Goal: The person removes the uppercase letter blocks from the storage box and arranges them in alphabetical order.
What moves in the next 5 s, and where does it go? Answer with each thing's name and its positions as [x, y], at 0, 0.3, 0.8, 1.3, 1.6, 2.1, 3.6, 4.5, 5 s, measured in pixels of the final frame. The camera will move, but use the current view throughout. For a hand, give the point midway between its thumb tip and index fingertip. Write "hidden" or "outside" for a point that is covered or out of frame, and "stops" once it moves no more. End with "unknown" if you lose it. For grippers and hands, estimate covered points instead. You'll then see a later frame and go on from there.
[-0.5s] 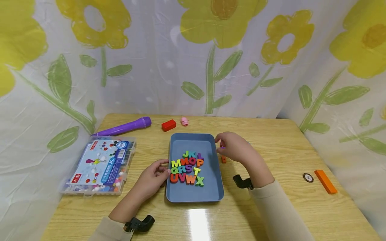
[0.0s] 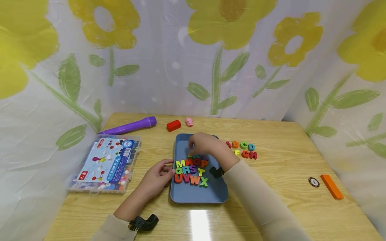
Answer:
green letter J: [190, 155] [189, 155] [190, 153] hidden hidden hidden [237, 162] stops
teal letter K: [198, 155] [198, 155] [198, 155] [198, 155] [198, 155] [198, 155] [198, 155] [203, 144] [247, 159]
right hand: [185, 151] [185, 152] [185, 153] [199, 146] [227, 155] [230, 163] [215, 149] [201, 145] [243, 158]

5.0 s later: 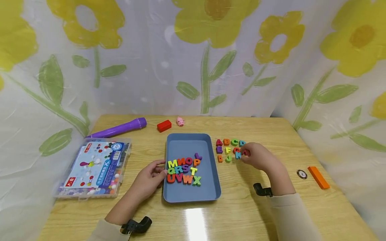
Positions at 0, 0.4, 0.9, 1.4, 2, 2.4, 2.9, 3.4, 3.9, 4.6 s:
purple letter L: [198, 157] [198, 157] [198, 157] [197, 156] [197, 156] [203, 148] [248, 158] stops
left hand: [163, 165] [163, 165] [163, 165] [163, 165] [163, 165] [163, 166] [163, 165] [164, 165] [163, 165] [162, 175]
right hand: [235, 155] [234, 159] [228, 152] [195, 153] [195, 158] [201, 152] [244, 160] [243, 162] [235, 154] [171, 160]

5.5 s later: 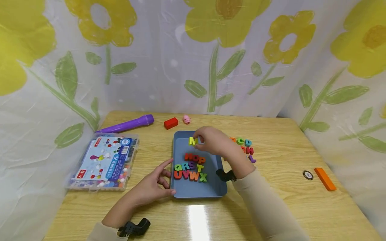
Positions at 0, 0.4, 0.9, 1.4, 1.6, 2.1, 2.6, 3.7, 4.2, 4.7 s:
yellow letter M: [193, 141] [232, 154] [228, 164] stops
red letter N: [189, 157] [189, 157] [189, 157] [189, 157] [189, 157] [188, 157] [187, 156] [239, 165] stops
right hand: [190, 145] [227, 156] [223, 166] [223, 162] [213, 154] [185, 156] [184, 156] [234, 167] [229, 157] [192, 153]

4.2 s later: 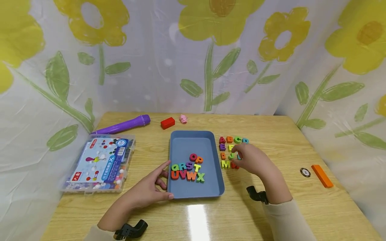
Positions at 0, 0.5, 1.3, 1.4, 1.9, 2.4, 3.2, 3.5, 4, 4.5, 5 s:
crimson letter O: [193, 157] [193, 157] [196, 148] [203, 145] [239, 164] [243, 165] stops
orange letter P: [199, 160] [199, 160] [199, 160] [199, 160] [199, 160] [199, 160] [199, 160] [199, 160] [199, 159] [220, 145] [256, 164]
right hand: [226, 157] [189, 153] [192, 150] [199, 148] [235, 164] [239, 168] [221, 151] [195, 149] [196, 159] [216, 146] [250, 164]

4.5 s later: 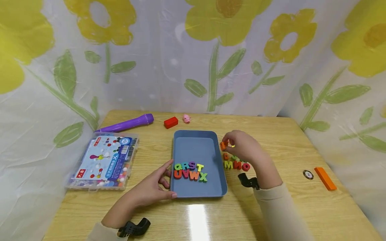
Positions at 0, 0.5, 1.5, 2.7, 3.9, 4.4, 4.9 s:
orange letter P: [223, 145] [259, 165] [257, 167] stops
green letter Q: [178, 167] [178, 167] [178, 167] [178, 163] [231, 172] stops
right hand: [220, 147] [253, 165] [254, 162] [174, 163] [228, 174] [229, 172] [189, 156]

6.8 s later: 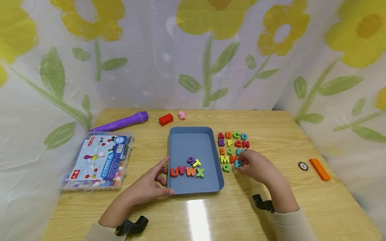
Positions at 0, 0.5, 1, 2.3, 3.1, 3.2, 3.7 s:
purple letter S: [191, 160] [191, 160] [191, 160] [196, 148] [246, 168] stops
right hand: [232, 165] [229, 169] [196, 151] [192, 149] [240, 170] [240, 170] [239, 166]

